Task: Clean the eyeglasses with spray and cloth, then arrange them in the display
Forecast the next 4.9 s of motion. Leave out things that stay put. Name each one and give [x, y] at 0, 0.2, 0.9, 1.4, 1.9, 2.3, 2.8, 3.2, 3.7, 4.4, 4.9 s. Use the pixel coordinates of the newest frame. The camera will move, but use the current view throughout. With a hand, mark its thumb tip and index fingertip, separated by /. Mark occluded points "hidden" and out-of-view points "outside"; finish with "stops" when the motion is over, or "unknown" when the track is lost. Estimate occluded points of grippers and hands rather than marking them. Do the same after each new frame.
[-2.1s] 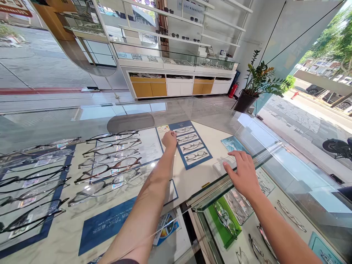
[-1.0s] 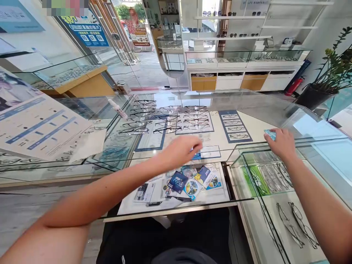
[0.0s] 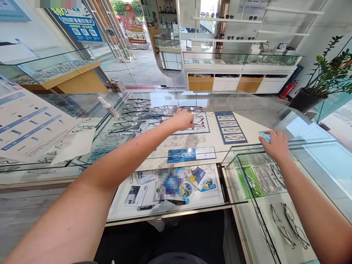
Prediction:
clear thin-rimmed eyeglasses: [192, 125] [192, 126] [204, 160] [202, 143] stops
brown thin-rimmed eyeglasses: [194, 120] [194, 121] [204, 157] [200, 134] stops
left hand: [191, 126]/[190, 129] [192, 127]/[191, 130] [204, 170]/[202, 172] [200, 144]/[201, 146] [202, 145]/[203, 146] [203, 146]/[202, 146] [200, 138]/[201, 135] [200, 137]/[202, 134] [202, 135]/[203, 134] [220, 179]/[214, 181] [191, 117]/[192, 118]

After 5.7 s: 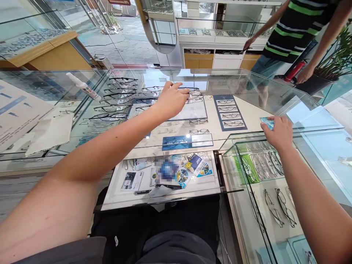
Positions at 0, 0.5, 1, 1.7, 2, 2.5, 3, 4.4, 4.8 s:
light thin-framed eyeglasses bunch: [190, 96] [214, 180] [198, 123] [198, 115] [198, 114] [198, 112] stops
left hand: [185, 99]/[189, 102] [203, 178]/[208, 179] [193, 128]/[199, 124] [194, 121]/[198, 116] [195, 118]/[197, 116] [196, 114]/[196, 115] [194, 116]/[195, 117] [196, 112]/[195, 112] [205, 133]/[204, 135]

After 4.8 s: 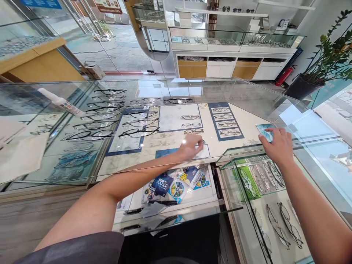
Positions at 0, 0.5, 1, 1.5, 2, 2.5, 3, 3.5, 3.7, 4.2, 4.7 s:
dark thin-rimmed eyeglasses: [179, 101] [179, 101] [180, 100] [206, 144] [193, 144] [189, 114] [190, 109] stops
left hand: [201, 145]/[200, 147] [199, 134]/[195, 135] [180, 108]/[180, 108] [205, 155]/[208, 145] [197, 159]/[197, 147] [193, 121]/[190, 115] [194, 114]/[191, 114] [195, 113]/[191, 114] [193, 114]/[190, 115] [190, 116]/[190, 119] [189, 116]/[189, 116]

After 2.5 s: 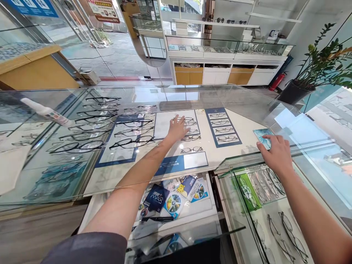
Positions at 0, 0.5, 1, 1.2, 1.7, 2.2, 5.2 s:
left hand: [190, 128]/[187, 121] [192, 120]/[188, 120] [192, 119]/[189, 120] [190, 120]/[188, 121] [187, 122]/[187, 125] [186, 122]/[187, 122] [27, 153]/[24, 167]

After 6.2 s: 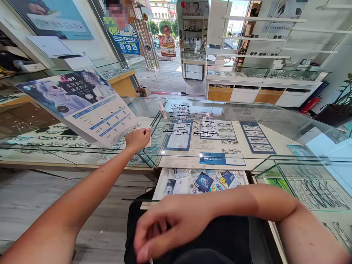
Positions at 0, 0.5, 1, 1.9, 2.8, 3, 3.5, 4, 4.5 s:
black thick-framed eyeglasses: [207, 134] [207, 134] [203, 132] [197, 172] [208, 143] [208, 142] [209, 142] [210, 155] [210, 153]
gray-green framed eyeglasses: [207, 128] [207, 128] [203, 127] [197, 169] [208, 140] [208, 139] [209, 139] [209, 150] [208, 141]

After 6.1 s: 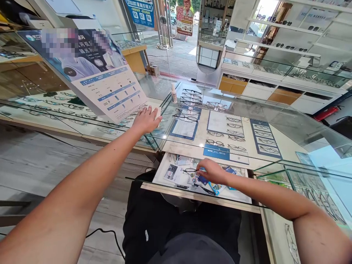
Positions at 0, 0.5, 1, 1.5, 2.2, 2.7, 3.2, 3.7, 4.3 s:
black oval-framed eyeglasses: [193, 172] [215, 131] [214, 127] stops
translucent pink-framed eyeglasses: [217, 105] [217, 105] [217, 105] [217, 105] [217, 105] [213, 104] [208, 103] [190, 167] [216, 122]
right hand: [197, 171]/[197, 171] [217, 132]/[216, 132] [217, 127]/[216, 129] [219, 127]/[218, 128] [177, 175]/[191, 178] [216, 108]/[216, 110] [208, 114]/[203, 105] [191, 180]/[189, 164] [211, 125]/[216, 122]

